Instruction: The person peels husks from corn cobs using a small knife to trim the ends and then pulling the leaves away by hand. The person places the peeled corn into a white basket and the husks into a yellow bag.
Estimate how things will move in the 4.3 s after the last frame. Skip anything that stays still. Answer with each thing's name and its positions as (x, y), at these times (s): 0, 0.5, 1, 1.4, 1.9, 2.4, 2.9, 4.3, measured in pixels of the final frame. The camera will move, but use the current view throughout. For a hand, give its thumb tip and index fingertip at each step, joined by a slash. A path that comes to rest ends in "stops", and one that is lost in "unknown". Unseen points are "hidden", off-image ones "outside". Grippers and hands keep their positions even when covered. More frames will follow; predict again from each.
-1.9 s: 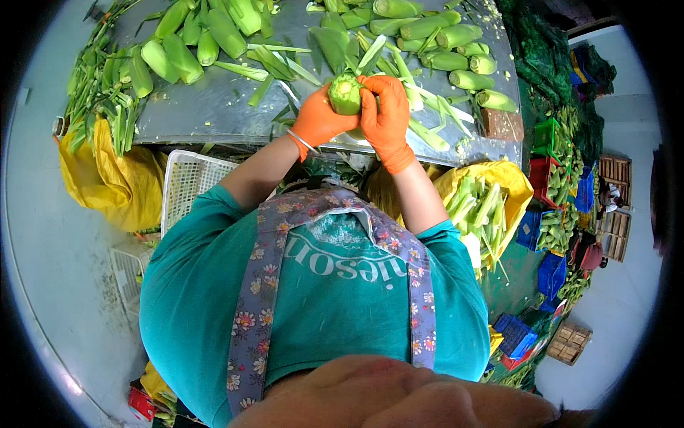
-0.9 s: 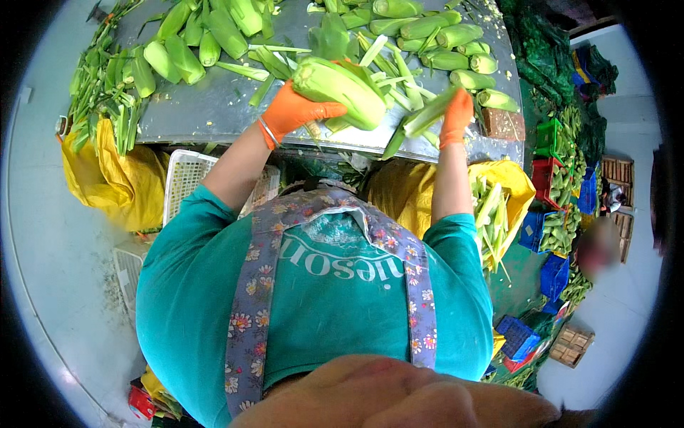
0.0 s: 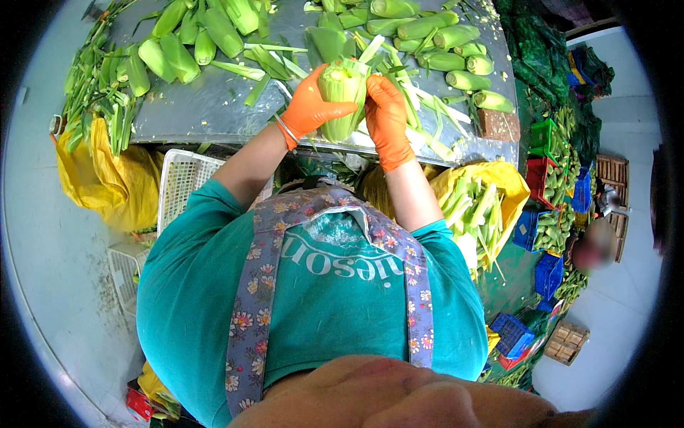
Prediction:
corn cob: (342, 98) (354, 78) (275, 50) (333, 85) (329, 91) (333, 95) (337, 101) (327, 100)
green husk leaf: (386, 115) (350, 114) stops
pale green husk leaf: hidden (378, 75) (442, 99) (433, 112) stops
green husk leaf: hidden hidden hidden hidden hidden (353, 95) (357, 101) (404, 90)
left hand: (356, 109)/(353, 69) (358, 107)/(349, 53) (262, 48)/(261, 39) (325, 76)/(323, 45) (345, 103)/(339, 50) (344, 108)/(351, 57) (344, 112)/(353, 65) (344, 109)/(330, 79)
right hand: (369, 82)/(362, 80) (379, 76)/(374, 87) (470, 100)/(464, 97) (353, 76)/(353, 57) (346, 85)/(344, 73) (354, 84)/(353, 81) (366, 83)/(359, 81) (346, 93)/(349, 85)

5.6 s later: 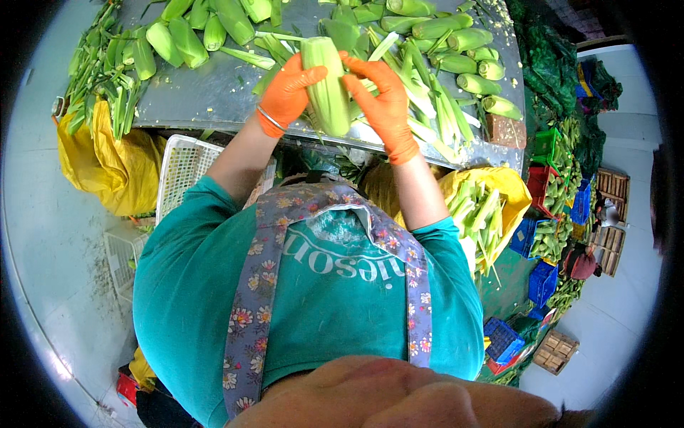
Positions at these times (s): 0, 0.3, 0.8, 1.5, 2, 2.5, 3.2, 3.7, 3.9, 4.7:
corn cob: (326, 86) (332, 90) (332, 91) (278, 61) (338, 75) (333, 84) (286, 84) (293, 144) (307, 147) (413, 224)
small curved knife: (315, 118) (315, 118) (315, 118) (315, 118) (315, 118) (315, 118) (315, 95) (315, 86) (357, 110) (443, 228)
left hand: (324, 69)/(332, 51) (333, 83)/(340, 55) (335, 91)/(341, 57) (246, 38)/(268, 25) (334, 92)/(340, 73) (351, 124)/(353, 98) (296, 93)/(303, 72) (303, 151)/(307, 130) (322, 146)/(328, 134) (428, 234)/(426, 227)
right hand: (355, 79)/(359, 64) (352, 86)/(356, 80) (371, 86)/(375, 82) (426, 87)/(426, 79) (346, 97)/(356, 72) (359, 98)/(362, 93) (383, 93)/(389, 77) (323, 101)/(329, 96) (363, 115)/(369, 106) (436, 241)/(445, 236)

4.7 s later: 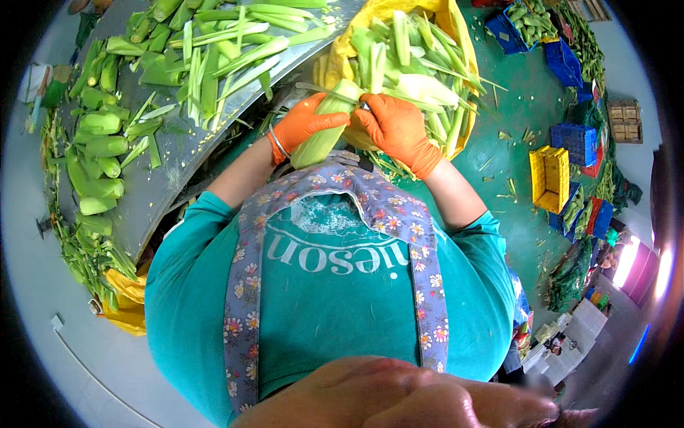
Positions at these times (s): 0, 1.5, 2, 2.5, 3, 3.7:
corn cob: (326, 123) (394, 119) (391, 105) (401, 112) (398, 121) (397, 120)
small curved knife: (344, 98) (424, 100) (466, 125) (452, 113) (422, 112) (427, 108)
left hand: (345, 117)/(347, 112) (419, 114)/(416, 108) (410, 101)/(406, 96) (419, 112)/(416, 80) (417, 131)/(419, 110) (411, 127)/(412, 111)
right hand: (359, 115)/(366, 101) (426, 117)/(435, 117) (454, 141)/(458, 138) (449, 130)/(451, 115) (429, 129)/(435, 114) (435, 126)/(438, 117)

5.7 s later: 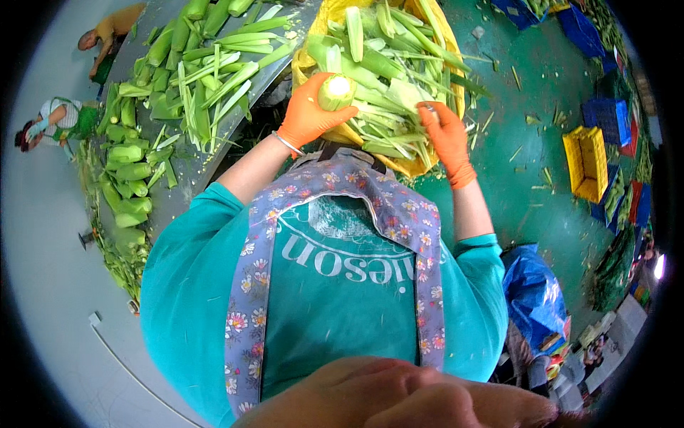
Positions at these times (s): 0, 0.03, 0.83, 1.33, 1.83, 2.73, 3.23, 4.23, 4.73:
corn cob: (337, 93) (335, 91) (251, 163) (183, 226) (194, 256) (207, 295) (221, 318) (206, 317) (209, 320)
small curved knife: (419, 94) (410, 89) (253, 125) (171, 187) (173, 235) (171, 275) (139, 214) (171, 293) (141, 215)
narrow husk strip: hidden hidden hidden hidden hidden (188, 284) (142, 236) stops
narrow husk leaf: hidden hidden hidden hidden hidden hidden hidden (181, 322) (139, 241)
left hand: (354, 110)/(343, 81) (355, 109)/(344, 82) (251, 167)/(244, 135) (184, 230)/(171, 209) (186, 252)/(185, 248) (205, 313)/(197, 297) (215, 325)/(213, 323) (204, 326)/(196, 318) (210, 335)/(202, 326)
right hand: (419, 114)/(420, 108) (410, 113)/(410, 105) (266, 147)/(271, 140) (186, 207)/(187, 198) (186, 234)/(189, 232) (181, 278)/(189, 282) (144, 222)/(140, 219) (186, 299)/(190, 298) (145, 219)/(140, 215)

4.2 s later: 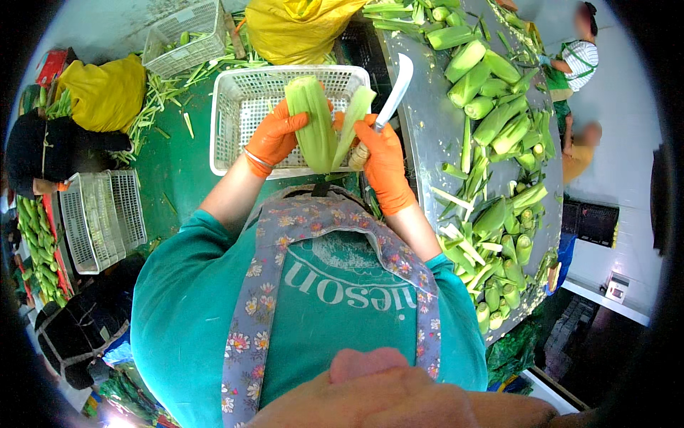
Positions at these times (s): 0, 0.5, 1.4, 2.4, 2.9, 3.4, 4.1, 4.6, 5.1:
corn cob: (312, 123) (300, 107) (334, 137) (317, 136) (322, 150) (327, 155) (332, 161) (329, 152) (316, 102)
small curved knife: (387, 109) (473, 157) (380, 125) (334, 115) (368, 121) (374, 125) (387, 139) (405, 144) (433, 152)
narrow husk leaf: (353, 124) (467, 141) (458, 172) stops
left hand: (305, 117)/(319, 89) (279, 88)/(298, 73) (342, 142)/(348, 113) (316, 111)/(326, 108) (325, 150)/(347, 136) (338, 169)/(341, 142) (330, 179)/(353, 154) (324, 160)/(345, 145) (303, 87)/(327, 85)
right hand: (360, 125)/(356, 125) (467, 158)/(473, 152) (361, 140)/(364, 141) (329, 141)/(334, 119) (345, 134)/(339, 129) (348, 141)/(348, 139) (354, 153)/(355, 163) (372, 153)/(371, 164) (410, 155)/(403, 161)

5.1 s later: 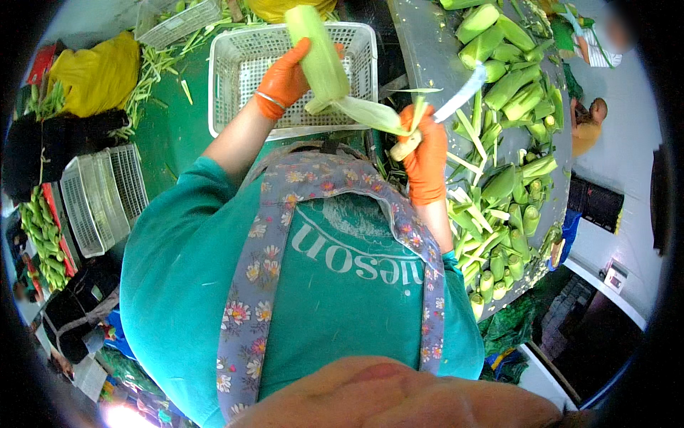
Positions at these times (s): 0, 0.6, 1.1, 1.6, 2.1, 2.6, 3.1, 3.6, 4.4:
corn cob: (317, 56) (280, 41) (358, 87) (364, 103) (358, 103) (349, 104) (265, 36) (362, 95) (360, 103)
small curved knife: (446, 109) (431, 106) (403, 75) (410, 84) (422, 104) (420, 85) (482, 125) (413, 86) (414, 98)
bunch of pale husk leaves: (376, 116) (380, 149) (386, 91) (395, 102) (389, 104) (383, 97) (408, 146) (388, 109) (388, 122)
left hand: (303, 41)/(329, 39) (286, 22)/(291, 27) (359, 100)/(366, 66) (363, 124)/(374, 83) (362, 120)/(375, 89) (357, 101)/(374, 84) (249, 9)/(267, 8) (358, 84)/(375, 77) (358, 110)/(373, 90)
right hand: (421, 111)/(413, 117) (390, 118)/(392, 126) (372, 87)/(378, 77) (388, 94)/(386, 96) (394, 109)/(392, 108) (386, 94)/(387, 80) (438, 131)/(435, 143) (381, 94)/(386, 84) (380, 113)/(383, 105)

